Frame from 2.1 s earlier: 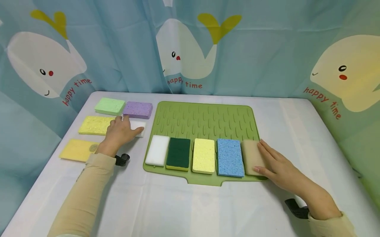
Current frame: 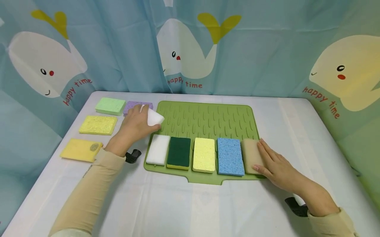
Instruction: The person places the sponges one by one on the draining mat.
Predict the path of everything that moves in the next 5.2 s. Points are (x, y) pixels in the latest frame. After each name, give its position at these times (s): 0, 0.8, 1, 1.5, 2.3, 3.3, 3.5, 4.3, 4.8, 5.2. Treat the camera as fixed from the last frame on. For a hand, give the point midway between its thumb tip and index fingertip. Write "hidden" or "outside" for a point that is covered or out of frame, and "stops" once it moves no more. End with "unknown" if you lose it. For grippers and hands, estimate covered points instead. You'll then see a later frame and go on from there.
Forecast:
white sponge: (151, 117) (169, 117) (173, 117) (191, 115) (218, 117) (244, 119) (246, 119) stops
left hand: (160, 115) (180, 115) (184, 116) (202, 114) (230, 117) (257, 120) (259, 121) (261, 126) (261, 125) (261, 118)

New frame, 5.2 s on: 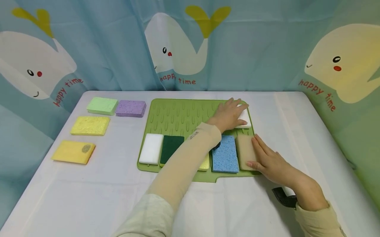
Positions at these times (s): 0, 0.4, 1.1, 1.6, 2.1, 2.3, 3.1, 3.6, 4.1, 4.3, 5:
left hand: (255, 114) (237, 101) (196, 88) (170, 94) (152, 99) (150, 102) (147, 105) (144, 106) (144, 107) (144, 107) (151, 101)

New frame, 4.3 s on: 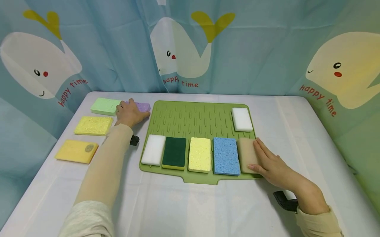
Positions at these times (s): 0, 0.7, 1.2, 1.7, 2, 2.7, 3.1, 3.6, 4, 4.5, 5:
purple sponge: (135, 109) (140, 105) (149, 101) (157, 99) (162, 99) (172, 103) (182, 106) (194, 108) (203, 110) (212, 109) (219, 111)
left hand: (147, 108) (154, 103) (163, 101) (172, 101) (178, 101) (186, 104) (195, 106) (207, 108) (216, 111) (225, 111) (232, 113)

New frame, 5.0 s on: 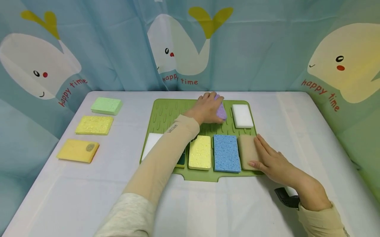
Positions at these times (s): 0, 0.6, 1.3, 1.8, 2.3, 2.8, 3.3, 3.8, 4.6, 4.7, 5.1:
purple sponge: (218, 108) (223, 111) (224, 113) stops

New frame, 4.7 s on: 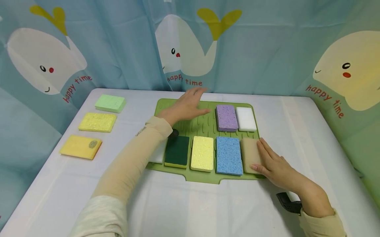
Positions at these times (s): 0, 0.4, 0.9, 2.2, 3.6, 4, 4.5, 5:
left hand: (216, 99) (200, 96) (183, 99) (136, 111) (99, 127) (98, 136) (94, 142) (96, 143)

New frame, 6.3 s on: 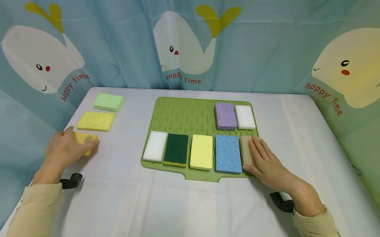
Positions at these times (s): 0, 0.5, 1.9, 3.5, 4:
yellow sponge with round sticker: (77, 142) (85, 133) (109, 119) (141, 110) (154, 108)
left hand: (92, 136) (99, 127) (129, 119) (156, 111) (168, 109)

